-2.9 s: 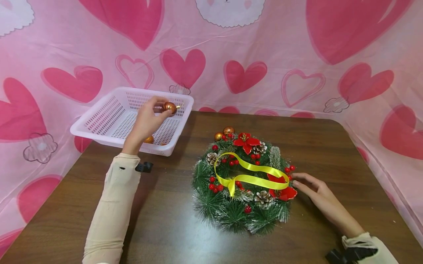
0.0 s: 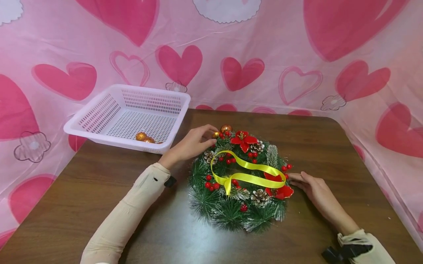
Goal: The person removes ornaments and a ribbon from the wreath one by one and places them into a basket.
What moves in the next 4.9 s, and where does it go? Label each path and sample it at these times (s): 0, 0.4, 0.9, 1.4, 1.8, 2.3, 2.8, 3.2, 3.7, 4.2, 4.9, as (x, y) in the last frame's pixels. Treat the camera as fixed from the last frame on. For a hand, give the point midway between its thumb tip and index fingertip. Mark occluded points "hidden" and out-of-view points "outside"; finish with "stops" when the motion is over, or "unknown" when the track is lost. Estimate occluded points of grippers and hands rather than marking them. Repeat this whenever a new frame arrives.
matte gold ball ornament: (216, 134) (216, 134) (216, 134) (214, 135) (210, 139) (210, 141) (208, 141) (208, 141) (205, 135) stops
left hand: (217, 137) (216, 137) (217, 138) (213, 134) (212, 137) (212, 140) (210, 142) (209, 141) (208, 135) stops
right hand: (296, 175) (289, 179) (285, 179) (284, 180) (288, 177) stops

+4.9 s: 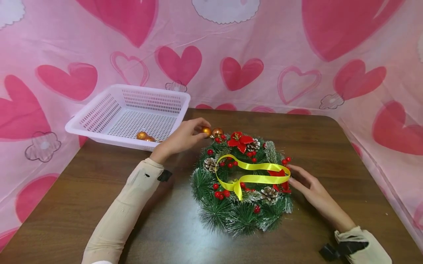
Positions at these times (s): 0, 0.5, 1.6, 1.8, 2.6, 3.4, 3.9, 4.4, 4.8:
matte gold ball ornament: (206, 132) (206, 132) (209, 137) (209, 134) (203, 125) (186, 112) (172, 104) (162, 102) (160, 106)
left hand: (209, 131) (210, 131) (211, 138) (212, 134) (206, 125) (187, 111) (173, 104) (161, 100) (159, 103)

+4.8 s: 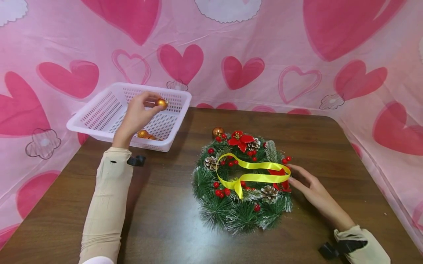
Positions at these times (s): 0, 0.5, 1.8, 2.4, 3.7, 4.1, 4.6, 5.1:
matte gold ball ornament: (161, 104) (163, 111) (166, 129) stops
shiny copper ball ornament: (218, 133) (218, 133) (218, 133) (221, 132) (212, 132) (212, 128) (211, 124) (212, 123)
left hand: (160, 102) (163, 111) (206, 113) (222, 127) (215, 133) (216, 130) (215, 126) (215, 124)

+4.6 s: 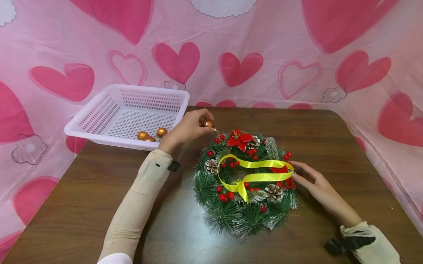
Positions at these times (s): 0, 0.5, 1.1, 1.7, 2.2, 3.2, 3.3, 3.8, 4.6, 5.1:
shiny copper ball ornament: (209, 124) (210, 122) (207, 123) (207, 134) (206, 131) (182, 117) (174, 118) (164, 116) (159, 120) (159, 123)
left hand: (213, 125) (213, 124) (211, 124) (212, 134) (212, 131) (183, 116) (177, 117) (164, 114) (157, 118) (158, 121)

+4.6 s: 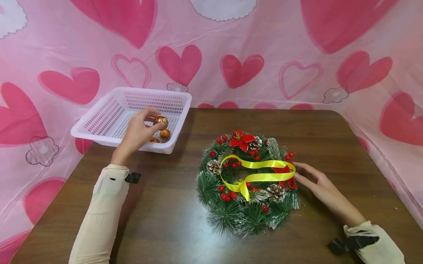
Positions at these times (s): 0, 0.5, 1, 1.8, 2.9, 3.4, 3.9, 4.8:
shiny copper ball ornament: (161, 122) (162, 124) (167, 136) stops
yellow satin ribbon: (256, 173) (256, 173) (256, 173) (256, 173) (257, 173) (254, 177) (254, 166) (236, 144)
left hand: (160, 119) (161, 122) (162, 123) (210, 142) (228, 186) (234, 191) (243, 173) (221, 153)
right hand: (294, 170) (294, 170) (294, 170) (298, 169) (295, 180) (274, 187) (268, 163) (243, 144)

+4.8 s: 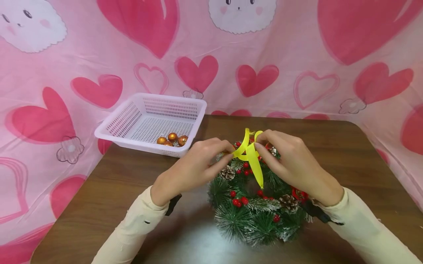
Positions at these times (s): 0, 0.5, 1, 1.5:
yellow satin ribbon: (249, 150) (229, 136) (210, 133) (188, 125)
left hand: (235, 158) (218, 145) (199, 130) (182, 117)
right hand: (257, 150) (241, 128) (218, 117) (198, 106)

